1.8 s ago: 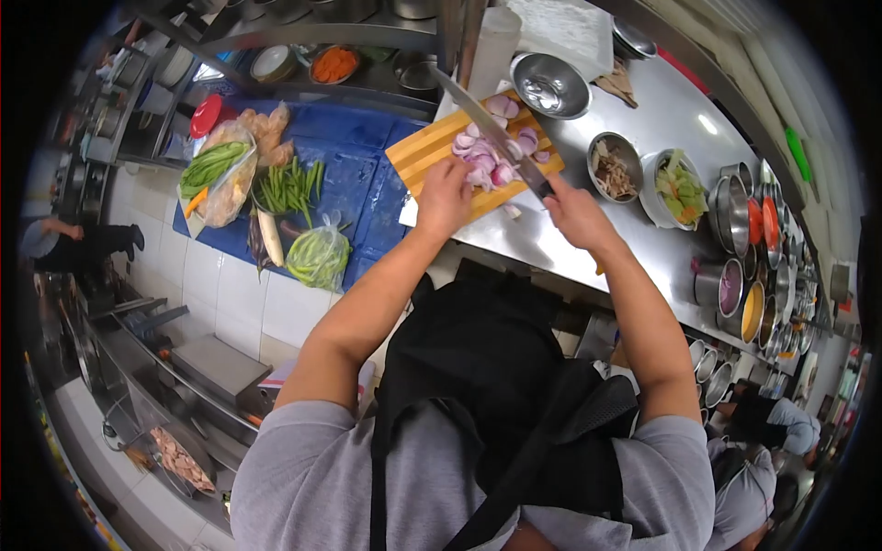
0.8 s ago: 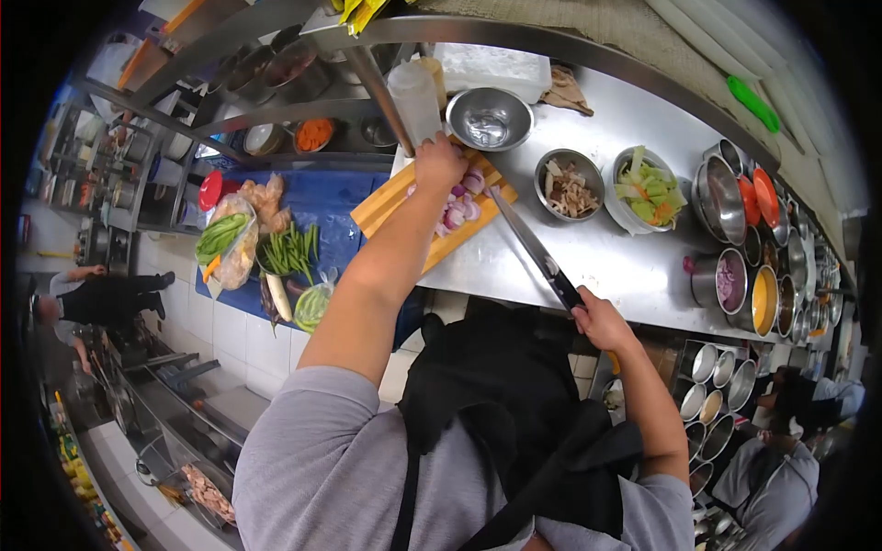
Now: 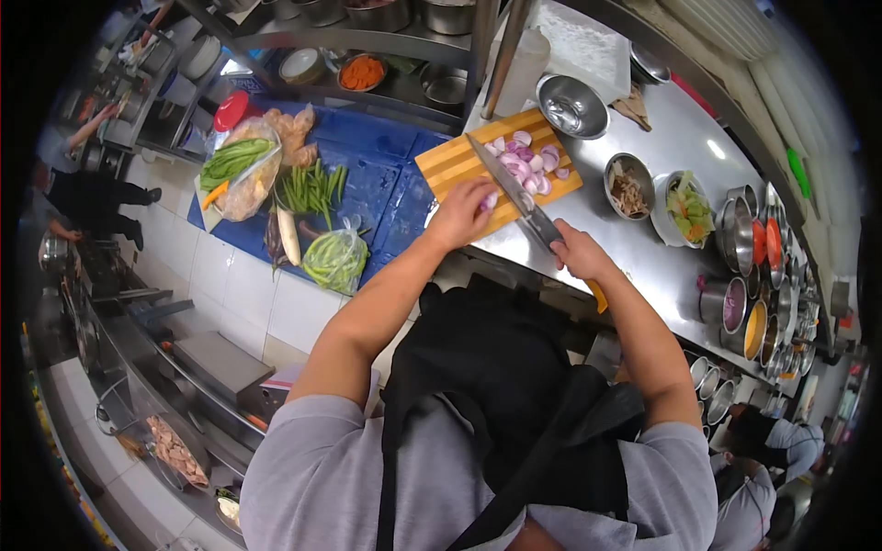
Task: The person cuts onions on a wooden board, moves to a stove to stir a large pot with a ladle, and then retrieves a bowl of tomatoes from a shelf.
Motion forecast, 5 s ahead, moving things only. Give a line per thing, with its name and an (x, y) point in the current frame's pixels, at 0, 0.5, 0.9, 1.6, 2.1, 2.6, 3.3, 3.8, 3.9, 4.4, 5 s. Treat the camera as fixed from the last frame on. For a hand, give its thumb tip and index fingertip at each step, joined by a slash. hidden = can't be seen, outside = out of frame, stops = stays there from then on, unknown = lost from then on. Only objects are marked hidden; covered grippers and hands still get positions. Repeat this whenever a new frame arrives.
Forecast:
large knife with yellow handle: (532, 215) (501, 195) (497, 196) (489, 192) (492, 192) (480, 189) (484, 188) (481, 184) (481, 188) (533, 179) (611, 235)
left hand: (483, 204)/(488, 181) (485, 208)/(490, 201) (484, 209)/(488, 199) (480, 208)/(483, 198) (478, 210)/(480, 200) (479, 209)/(478, 201) (479, 207)/(481, 201) (478, 204)/(479, 200) (477, 204)/(478, 199) (526, 211)/(541, 189) (525, 192)/(524, 162)
right hand: (554, 245)/(555, 239) (532, 240)/(532, 226) (535, 238)/(532, 227) (522, 230)/(522, 218) (518, 222)/(522, 211) (508, 232)/(512, 222) (525, 227)/(522, 215) (523, 228)/(521, 217) (518, 232)/(517, 223) (567, 217)/(573, 193) (642, 280)/(654, 258)

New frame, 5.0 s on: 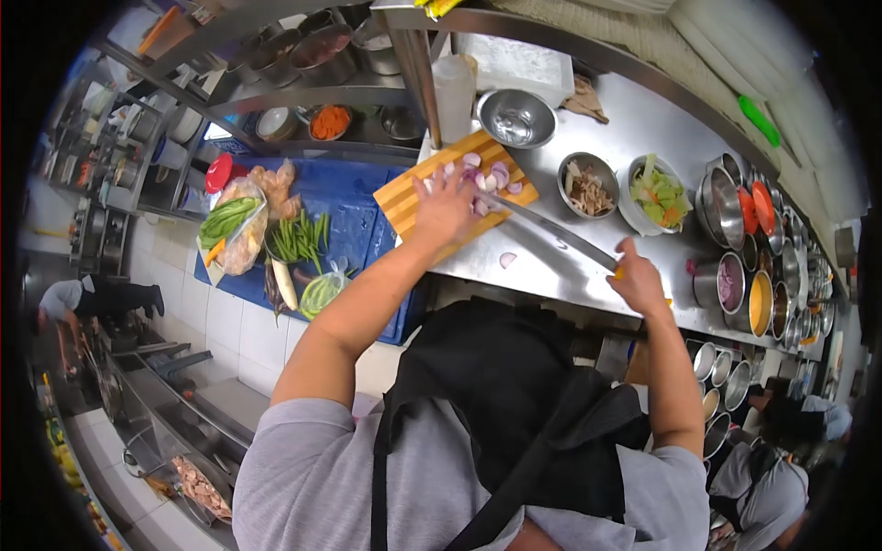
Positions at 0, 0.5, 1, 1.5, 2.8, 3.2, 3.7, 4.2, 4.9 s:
large knife with yellow handle: (571, 238) (581, 256) (580, 256) (536, 283) hidden hidden hidden hidden hidden
left hand: (474, 213)/(469, 185) (507, 262)/(516, 253) (465, 191)/(465, 181) (380, 416)/(371, 415) (563, 503)/(567, 501) outside outside outside outside
right hand: (611, 278)/(620, 253) (603, 293)/(599, 285) (606, 301)/(608, 283) (585, 293)/(568, 280) (354, 373)/(350, 369) (411, 515)/(407, 512) (435, 511)/(420, 507) outside outside

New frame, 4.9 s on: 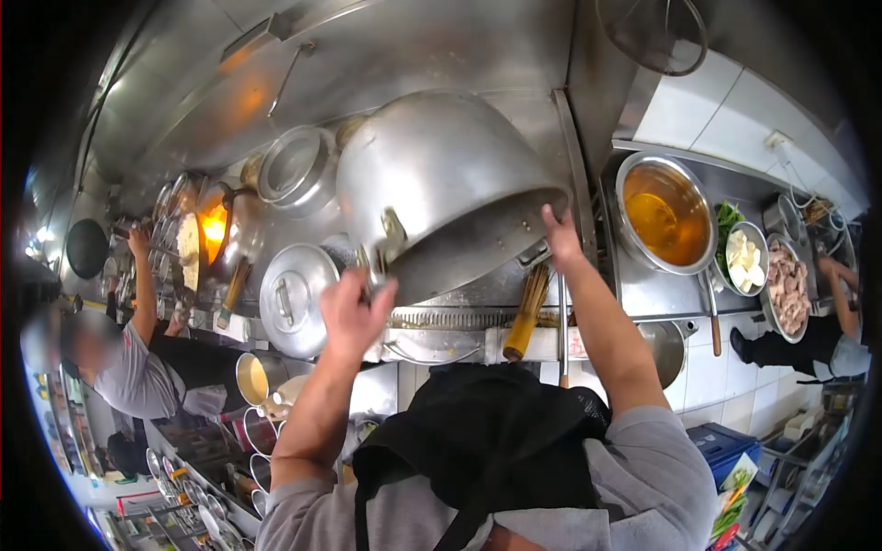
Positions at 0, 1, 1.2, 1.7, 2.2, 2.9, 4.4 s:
large metal stockpot: (448, 196) (420, 161) (407, 152) (421, 156) stops
left hand: (388, 277)/(366, 269) (284, 146)/(300, 154) (284, 163)/(297, 169) (294, 167)/(309, 172) (294, 207)/(300, 197) (394, 378)/(379, 365) unknown
right hand: (547, 204)/(558, 200) (575, 383)/(591, 364) (577, 385)/(595, 366) (552, 399)/(568, 389) (573, 390)/(581, 377) (610, 420)/(615, 410) (565, 456)/(565, 440)

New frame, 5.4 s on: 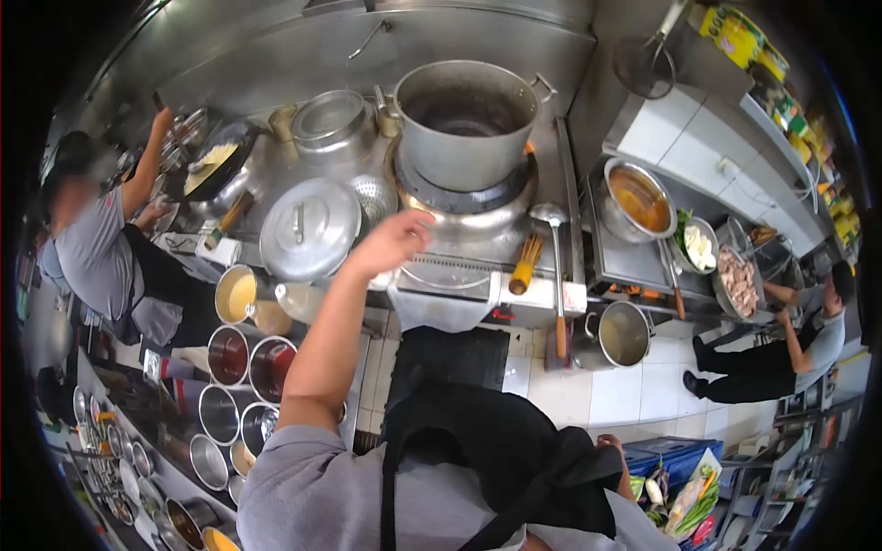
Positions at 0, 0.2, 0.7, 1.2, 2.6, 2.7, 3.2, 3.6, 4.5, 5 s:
large metal stockpot: (464, 123) (464, 123) (465, 118) (447, 122) (471, 127) (470, 124) (466, 122) (469, 128) (510, 146) (528, 145)
long metal ladle with wooden handle: (558, 278) (558, 278) (558, 278) (558, 278) (558, 278) (558, 278) (558, 278) (554, 278) (532, 227) (537, 211)
left hand: (425, 243)/(436, 226) (368, 153)/(377, 133) (399, 121)/(405, 118) (545, 92)/(539, 97) (388, 107)/(384, 111) (388, 104)/(387, 111) (388, 96)/(388, 103) (402, 125)/(397, 123) (541, 202)/(542, 188) (534, 144)/(539, 126)
right hand: (598, 436)/(598, 435) (580, 414)/(579, 409) (563, 453)/(561, 449) (604, 396)/(605, 391) (545, 358)/(549, 352) (543, 361)/(547, 356) (558, 328)/(574, 317) (550, 338)/(558, 332) (554, 268)/(555, 261) (565, 267)/(565, 259)

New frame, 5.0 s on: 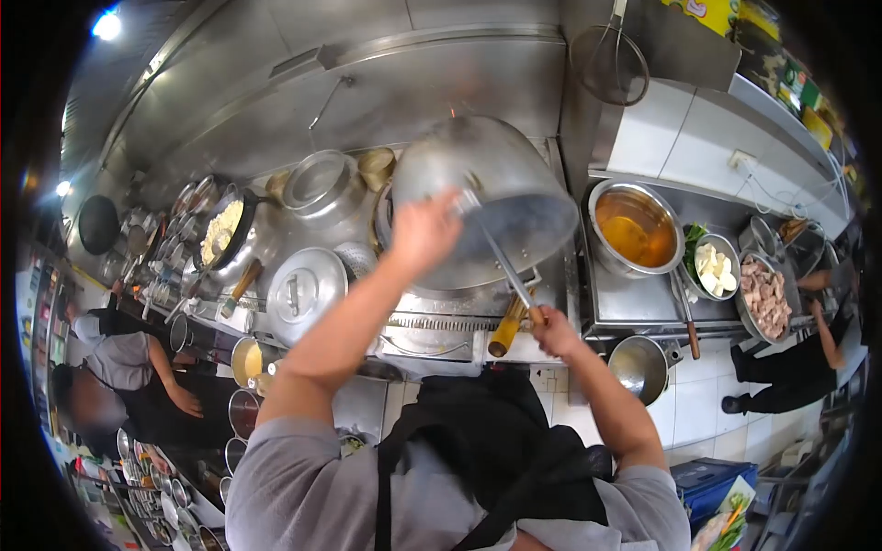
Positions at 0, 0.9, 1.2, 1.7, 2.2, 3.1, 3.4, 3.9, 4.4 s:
large metal stockpot: (482, 200) (438, 171) (421, 171) (427, 172) stops
long metal ladle with wooden handle: (507, 269) (634, 300) (629, 299) (634, 305) (636, 295) (564, 221) (467, 195) (492, 177) (574, 227)
left hand: (455, 220)/(458, 197) (334, 168)/(345, 175) (324, 161)/(335, 169) (333, 153)/(343, 162) (329, 155)/(334, 161) (335, 167)/(339, 167) (338, 154)/(341, 156) (335, 156)/(328, 157) (338, 163)/(335, 158)
right hand: (533, 334)/(534, 324) (591, 386)/(612, 359) (585, 381)/(603, 362) (595, 389)/(611, 366) (610, 351)/(638, 323) (567, 276)/(554, 257) (447, 219)/(444, 203) (483, 260)/(492, 209) (540, 330)/(558, 299)

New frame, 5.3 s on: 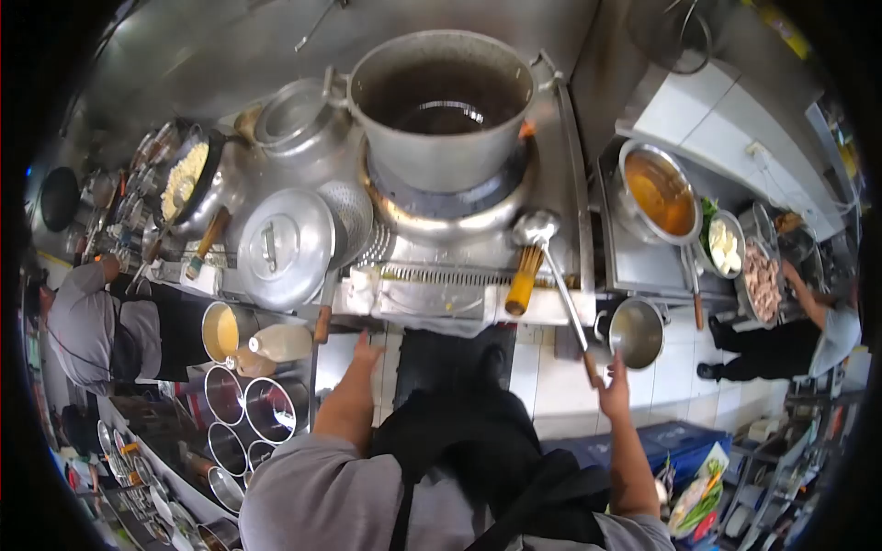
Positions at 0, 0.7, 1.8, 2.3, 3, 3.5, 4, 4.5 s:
white cloth towel: (444, 326) (429, 369) outside hidden hidden hidden hidden hidden
left hand: (386, 350)/(369, 332) (404, 380)/(424, 382) outside outside (734, 525)/(731, 515) (779, 410)/(773, 417) (685, 446)/(685, 449) (645, 513)/(641, 516)
right hand: (596, 376)/(616, 350) (451, 367)/(444, 345) (533, 536)/(537, 530) outside/(541, 550) outside (623, 538)/(617, 531) outside (411, 517)/(413, 517)

